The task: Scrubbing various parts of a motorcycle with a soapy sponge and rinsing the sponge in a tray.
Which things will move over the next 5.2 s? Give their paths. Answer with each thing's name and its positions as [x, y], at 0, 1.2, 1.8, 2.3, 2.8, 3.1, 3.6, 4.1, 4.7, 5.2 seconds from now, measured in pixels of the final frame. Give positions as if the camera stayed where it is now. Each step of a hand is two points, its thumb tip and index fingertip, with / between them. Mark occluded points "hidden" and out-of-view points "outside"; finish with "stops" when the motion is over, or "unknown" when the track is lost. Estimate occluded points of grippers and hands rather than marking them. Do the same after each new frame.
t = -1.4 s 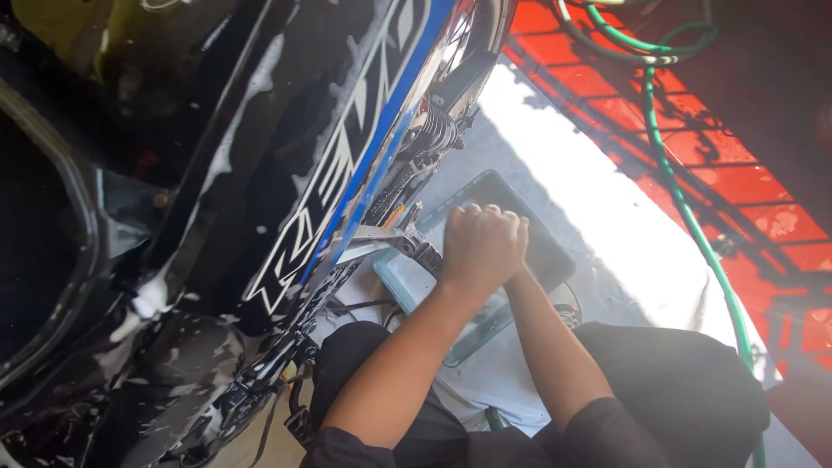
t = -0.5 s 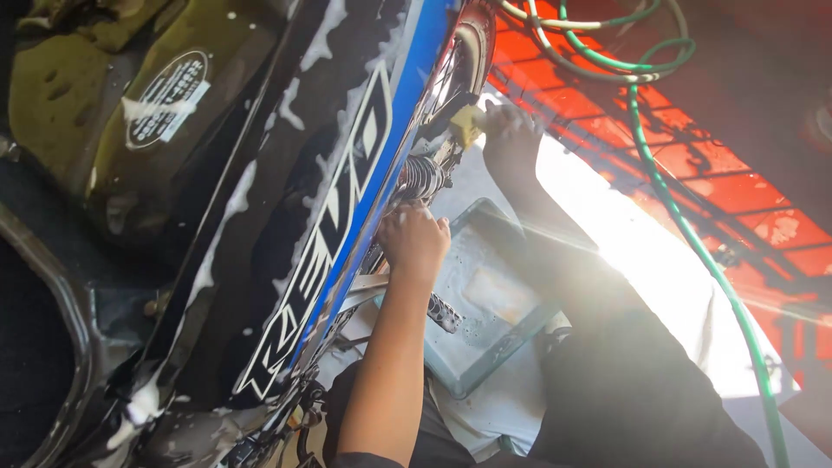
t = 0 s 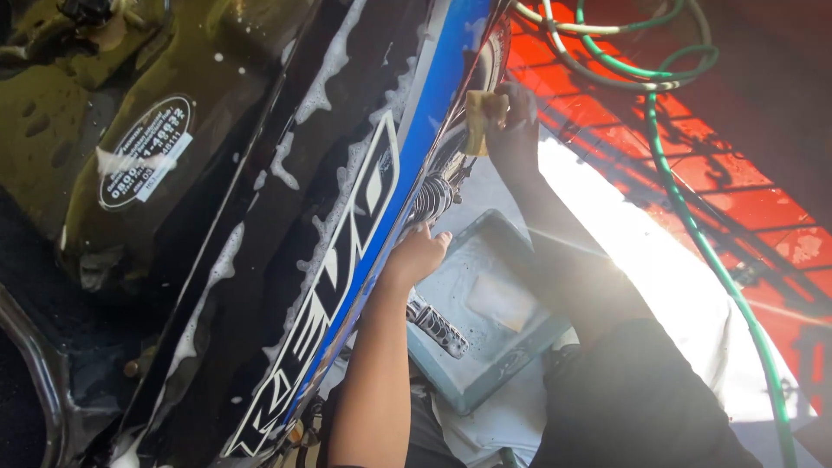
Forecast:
small yellow sponge: [482, 120] [489, 128] [456, 139] [442, 168] [442, 221] [455, 202] [452, 216] [433, 249] [456, 228] [460, 199]
left hand: [446, 234]/[422, 230] [426, 233]/[410, 252] [386, 240]/[376, 234] [399, 231]/[373, 226] [433, 218]/[401, 198] [453, 202]/[417, 178] [446, 203]/[423, 186] [439, 210]/[426, 199] [428, 208]/[416, 196] [431, 211]/[416, 201]
right hand: [480, 107]/[486, 92] [495, 118]/[483, 107] [458, 145]/[448, 137] [452, 192]/[447, 179] [430, 233]/[436, 212] [441, 220]/[451, 197] [447, 220]/[456, 206] [432, 258]/[450, 195] [447, 242]/[446, 223] [456, 205]/[458, 200]

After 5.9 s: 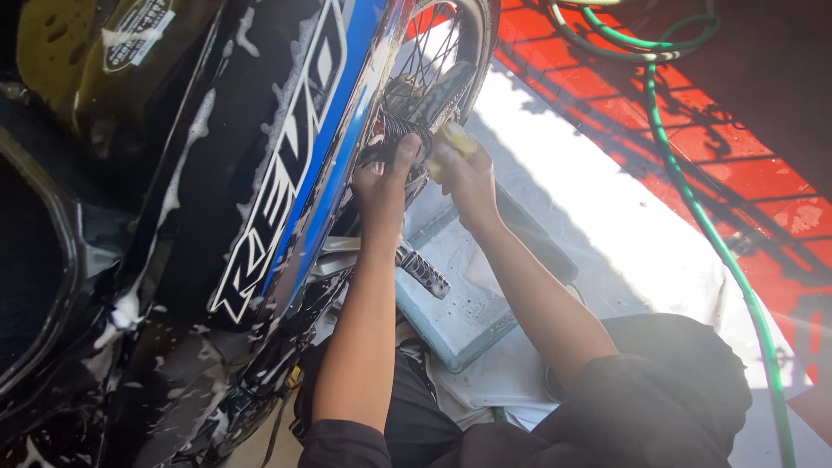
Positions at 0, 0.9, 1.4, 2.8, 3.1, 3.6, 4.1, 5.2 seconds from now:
small yellow sponge: [450, 148] [458, 129] [464, 115] hidden [453, 115] [464, 68] [449, 84] [490, 228]
left hand: [416, 148]/[403, 140] [429, 183]/[413, 168] [448, 167]/[431, 144] [387, 160]/[392, 142] [418, 161]/[437, 164] [419, 163]/[422, 153] [432, 165]/[415, 133] [475, 247]/[477, 227]
right hand: [441, 142]/[443, 147] [397, 83]/[378, 72] [467, 119]/[465, 103] [441, 93]/[439, 89] [457, 135]/[452, 108] [450, 102]/[438, 91] [444, 70]/[459, 61] [493, 232]/[495, 225]

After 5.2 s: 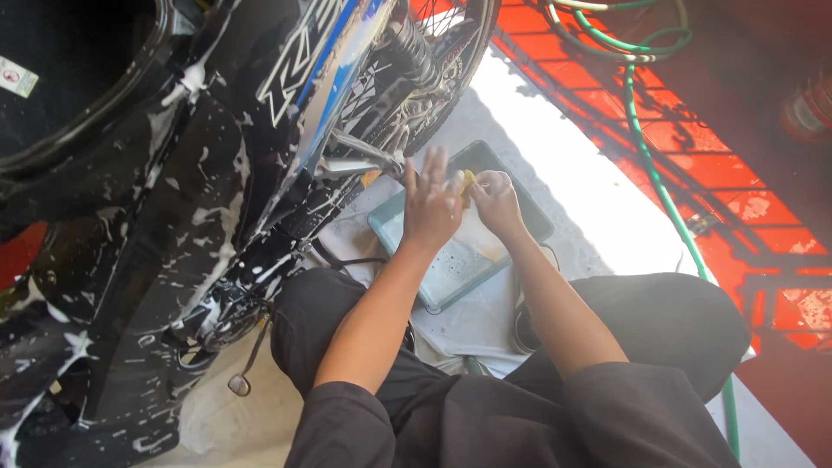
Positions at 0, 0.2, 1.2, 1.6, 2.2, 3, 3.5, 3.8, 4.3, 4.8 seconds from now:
small yellow sponge: [468, 183] [469, 194] [446, 243] [447, 263] [504, 141] outside outside outside outside outside
left hand: [451, 185]/[454, 166] [469, 220]/[469, 207] [441, 264]/[438, 272] [444, 272]/[440, 273] [497, 90]/[480, 55] outside outside outside outside outside
right hand: [470, 186]/[473, 182] [470, 197]/[475, 197] [454, 240]/[450, 228] [447, 269]/[457, 269] [504, 143]/[514, 137] outside outside outside outside outside

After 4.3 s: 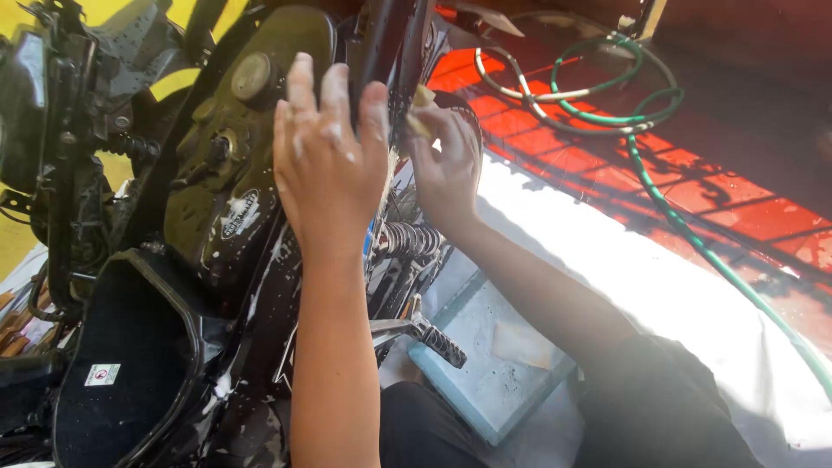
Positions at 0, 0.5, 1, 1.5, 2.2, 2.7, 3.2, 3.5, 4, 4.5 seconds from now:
small yellow sponge: [421, 110] [420, 115] [432, 44] [443, 41] hidden hidden [456, 10] [424, 115] [425, 119] [431, 114]
left hand: [362, 81]/[333, 70] [392, 75]/[363, 63] [390, 78]/[364, 66] [348, 69]/[354, 62] [342, 67]/[363, 69] [385, 71]/[372, 68] [392, 79]/[375, 60] [390, 76]/[360, 58] stops
right hand: [414, 131]/[419, 103] [415, 134]/[417, 107] [413, 85]/[411, 52] [427, 81]/[446, 39] [405, 44]/[399, 14] [433, 22]/outside [450, 43]/[443, 46] [424, 132]/[422, 76] [415, 139]/[411, 114] [422, 129]/[419, 115]

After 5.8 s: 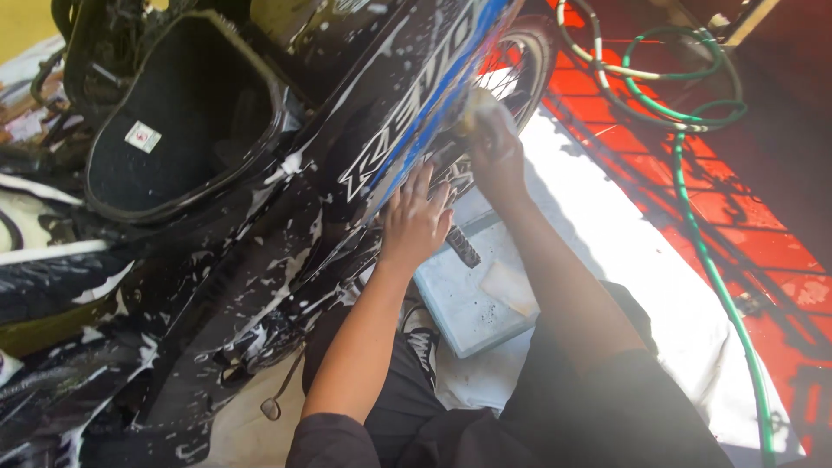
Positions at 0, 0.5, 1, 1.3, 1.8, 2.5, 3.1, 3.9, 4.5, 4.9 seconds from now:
small yellow sponge: [476, 114] [445, 184] [445, 214] [425, 235] [401, 232] [396, 236] [455, 239] [442, 235] [467, 281] [466, 321]
left hand: [448, 210]/[446, 187] [460, 266]/[460, 246] [437, 250]/[419, 232] [383, 239]/[388, 236] [381, 240]/[390, 234] [408, 250]/[406, 233] [445, 258]/[446, 244] [451, 330]/[451, 294] [380, 367]/[376, 347] [428, 381]/[426, 366]
right hand: [468, 135]/[471, 116] [439, 186]/[461, 151] [440, 226]/[444, 216] [429, 238]/[429, 235] [394, 244]/[385, 242] [401, 249]/[400, 244] [451, 247]/[461, 236] [449, 235]/[433, 236] [472, 288]/[456, 278] [478, 325]/[467, 323]

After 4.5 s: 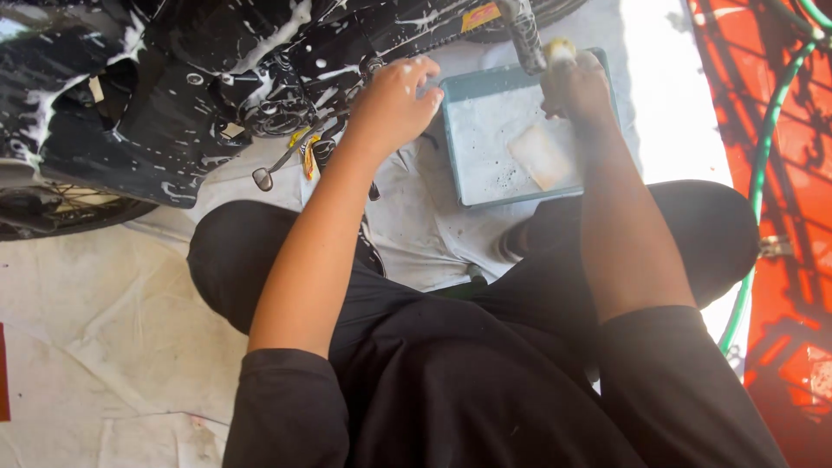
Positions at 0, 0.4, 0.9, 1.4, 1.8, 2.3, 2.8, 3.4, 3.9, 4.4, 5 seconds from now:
small yellow sponge: [560, 53] [507, 148] [493, 179] [481, 127] [460, 126] [367, 126] [346, 127] [358, 150] [384, 163] [473, 129] [517, 149]
black motorcycle side kickstand: [370, 185] [370, 185] [370, 185] [370, 185] [377, 143] [368, 168] [345, 166] [346, 166] [356, 161] [374, 151] [420, 74]
left hand: [433, 94]/[435, 73] [455, 173]/[456, 162] [464, 204]/[468, 193] [374, 154]/[359, 153] [388, 143]/[372, 146] [359, 159]/[352, 149] [338, 173]/[328, 147] [353, 171]/[342, 164] [380, 192]/[358, 181] [416, 164]/[391, 175] [489, 76]/[458, 90]
right hand: [565, 61]/[547, 50] [517, 158]/[508, 150] [491, 186]/[487, 172] [494, 123]/[494, 127] [473, 120]/[469, 120] [372, 139]/[372, 127] [357, 134]/[348, 119] [356, 150]/[349, 143] [391, 175]/[392, 163] [472, 147]/[476, 136] [522, 165]/[519, 155]

